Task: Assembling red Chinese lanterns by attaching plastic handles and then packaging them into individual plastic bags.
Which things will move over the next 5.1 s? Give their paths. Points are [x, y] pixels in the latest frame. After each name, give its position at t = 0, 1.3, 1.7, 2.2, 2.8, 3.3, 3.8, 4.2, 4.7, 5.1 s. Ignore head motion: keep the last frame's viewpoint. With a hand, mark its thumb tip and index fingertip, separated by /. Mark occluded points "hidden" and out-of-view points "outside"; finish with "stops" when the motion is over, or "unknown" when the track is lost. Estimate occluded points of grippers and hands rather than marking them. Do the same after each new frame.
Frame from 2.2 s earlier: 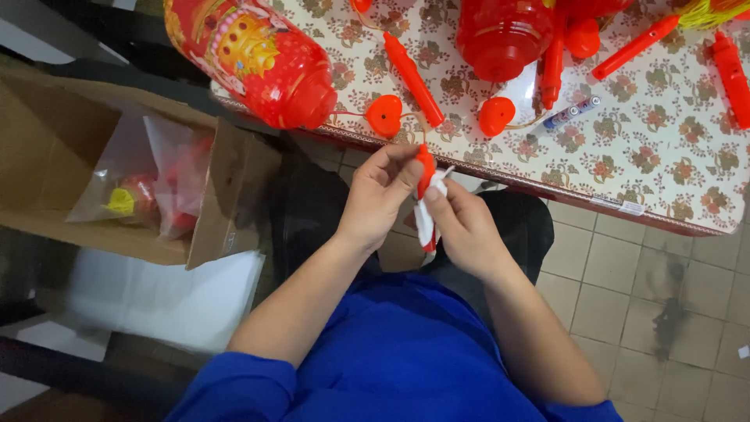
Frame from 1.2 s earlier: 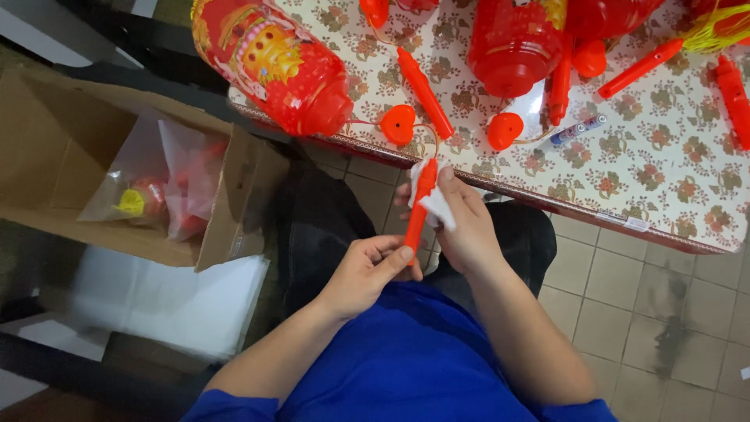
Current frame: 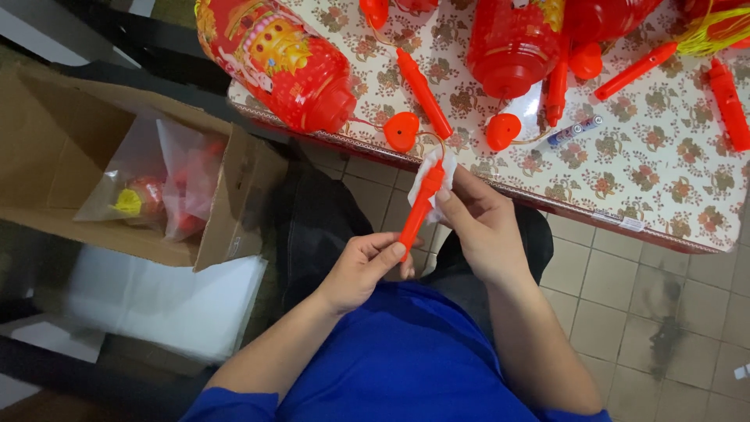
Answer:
red plastic stick handle: [421, 210] [418, 216] [420, 217] [413, 216] [424, 227] [424, 250] [431, 243] [420, 234] [409, 223] [401, 220]
red heart-shaped plastic piece: [401, 131] [401, 131] [401, 131] [401, 131] [401, 131] [401, 131] [382, 154] [375, 159] hidden hidden
white tissue: [432, 184] [432, 198] [434, 196] [427, 201] [441, 186] [438, 205] [439, 202] [441, 181] [380, 172] [385, 155]
left hand: [405, 246]/[420, 249] [414, 255]/[407, 248] [408, 243]/[427, 238] [416, 249]/[408, 240] [413, 253]/[424, 259] [340, 160]/[364, 151] [386, 165]/[383, 145] [383, 169]/[381, 146] [388, 181]/[380, 152] [387, 175]/[379, 150]
right hand: [436, 191]/[439, 157] [450, 175]/[420, 171] [449, 168]/[419, 170] [434, 175]/[412, 178] [457, 151]/[412, 160] [437, 175]/[416, 189] [439, 174]/[418, 192] [445, 165]/[430, 178] [403, 158]/[395, 149] [394, 171]/[393, 144]

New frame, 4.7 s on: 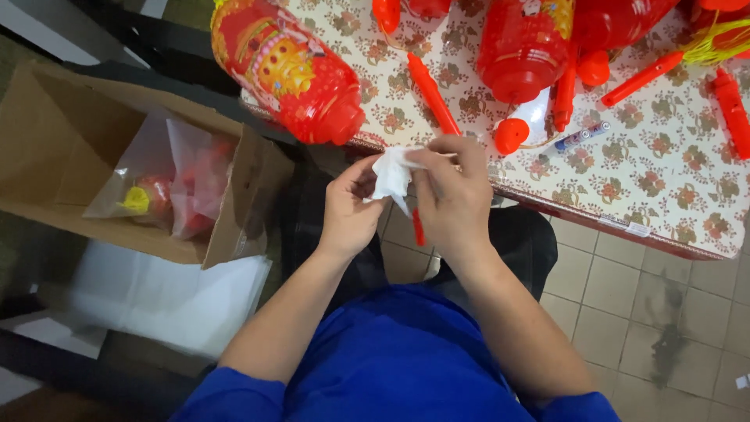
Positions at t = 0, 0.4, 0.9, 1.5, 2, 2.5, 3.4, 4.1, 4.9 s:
red plastic stick handle: [418, 227] [411, 224] [402, 220] [390, 215] [394, 205] [398, 211] [394, 218] [400, 222] [398, 210]
red heart-shaped plastic piece: hidden hidden hidden hidden [397, 165] [393, 164] [390, 169] [400, 175] [413, 181]
white tissue: [393, 176] [399, 160] [389, 167] [400, 162] [408, 164] [405, 158] [399, 162] stops
left hand: [399, 185]/[391, 157] [398, 180]/[391, 155] [398, 181]/[390, 162] [386, 174]/[383, 155] [384, 169]/[386, 145] [401, 181]/[387, 144] [388, 179]/[393, 153] [394, 174]/[400, 167] [392, 169]/[399, 155]
right hand: [416, 163]/[409, 154] [408, 175]/[407, 149] [391, 170]/[398, 141] [394, 173]/[391, 155] [414, 159]/[391, 186] [411, 162]/[388, 189] [416, 171]/[407, 152] [404, 179]/[408, 149] [416, 176]/[421, 149]

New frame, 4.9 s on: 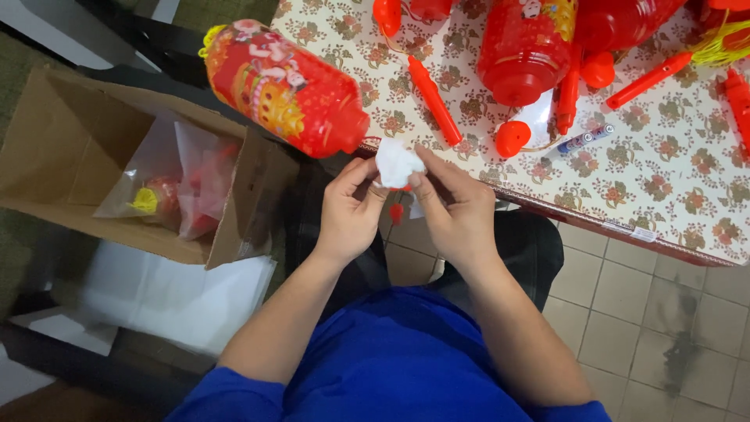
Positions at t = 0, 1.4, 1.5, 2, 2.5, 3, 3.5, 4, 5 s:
red heart-shaped plastic piece: [403, 184] [398, 173] [406, 182] [400, 184] [406, 178] [404, 171] [403, 169] [412, 171] [420, 171]
white tissue: [397, 163] [407, 155] [398, 162] [406, 178] [425, 191] [419, 186] [419, 164] [422, 161] [425, 161]
left hand: [390, 171]/[397, 157] [395, 170]/[395, 161] [393, 170]/[396, 166] [398, 178]/[401, 166] [397, 178]/[400, 161] [389, 169]/[398, 151] [415, 192]/[392, 148] [417, 193]/[407, 150] [399, 182]/[414, 156]
right hand: [414, 178]/[419, 151] [418, 182]/[423, 156] [430, 181]/[420, 156] [418, 172]/[416, 154] [433, 164]/[420, 154] [425, 177]/[418, 172] [423, 174]/[401, 197] [418, 164]/[409, 189] [414, 179]/[424, 145]

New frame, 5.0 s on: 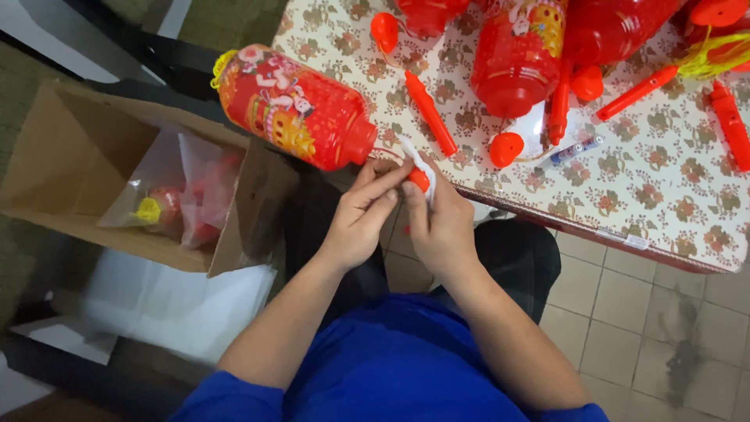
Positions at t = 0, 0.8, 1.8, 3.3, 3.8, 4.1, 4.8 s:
red lantern with yellow tassel: [295, 108] [295, 108] [327, 84] [364, 156] [382, 213] [377, 208] [374, 197]
red plastic stick handle: hidden [415, 225] hidden [372, 266] [372, 274] [372, 279] [373, 291]
red heart-shaped plastic piece: [417, 179] [408, 181] [412, 194] hidden hidden hidden hidden
white tissue: [422, 170] [419, 165] [427, 187] [387, 200] [418, 161] [424, 167] hidden
left hand: [396, 190]/[411, 165] [416, 195]/[408, 161] [326, 171]/[349, 160] [380, 237]/[338, 167] [411, 279]/[356, 196] [392, 280]/[354, 193] [381, 281]/[352, 190]
right hand: [411, 188]/[421, 155] [426, 182]/[424, 158] [427, 199]/[429, 174] [372, 266]/[373, 215] [400, 209]/[382, 173] [425, 206]/[408, 173] [406, 230]/[422, 172]

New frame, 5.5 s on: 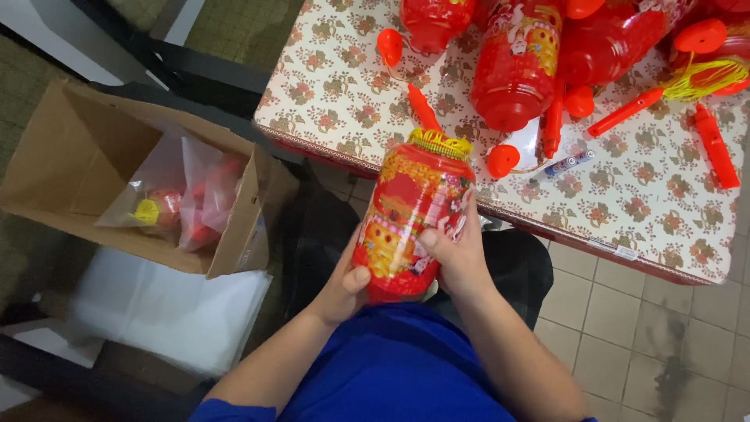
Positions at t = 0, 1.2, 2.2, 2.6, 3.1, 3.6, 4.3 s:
red lantern with yellow tassel: [412, 219] [414, 246] [342, 171] [347, 175] [373, 217] [346, 193] [347, 187]
red plastic stick handle: hidden hidden hidden hidden [371, 301] [367, 290] [372, 277]
white tissue: hidden hidden [405, 200] [408, 191] [406, 161] [408, 213] [421, 224]
left hand: [376, 276]/[390, 209] [364, 297]/[406, 231] [333, 219]/[324, 174] [352, 226]/[325, 172] [372, 271]/[365, 189] [325, 238]/[345, 189] [334, 227]/[336, 182]
right hand: [408, 241]/[444, 168] [478, 190]/[428, 186] [363, 255]/[405, 182] [361, 261]/[406, 176] [401, 234]/[400, 158] [378, 270]/[403, 200] [414, 244]/[410, 237]

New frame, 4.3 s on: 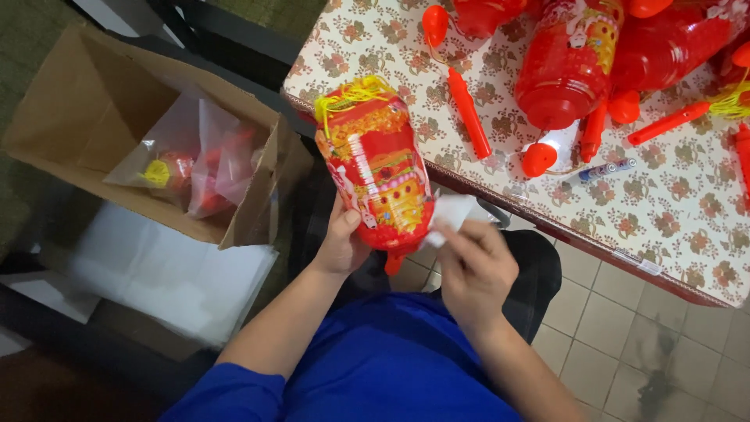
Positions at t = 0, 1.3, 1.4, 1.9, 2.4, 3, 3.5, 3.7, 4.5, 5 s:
red lantern with yellow tassel: [376, 169] [422, 213] [423, 216] [410, 204] [403, 204] [401, 204] [403, 188] [413, 209] [392, 191] [386, 178]
white tissue: [452, 216] [473, 180] [476, 188] [475, 206] [472, 204] [462, 203] [445, 209] [475, 199] [455, 221] [451, 222]
left hand: [360, 209]/[364, 163] [420, 275]/[421, 187] [425, 279]/[428, 183] [385, 243]/[411, 173] [364, 223]/[398, 179] [384, 233]/[395, 180] [409, 230]/[391, 152] [414, 253]/[412, 177] [373, 216]/[371, 150] [406, 228]/[366, 150]
right hand: [441, 234]/[440, 227] [448, 214]/[468, 146] [450, 211]/[460, 148] [451, 205]/[440, 178] [461, 201]/[466, 191] [456, 209]/[452, 174] [433, 225]/[456, 169] [444, 203]/[405, 213] [431, 233]/[445, 177] [387, 252]/[452, 179]

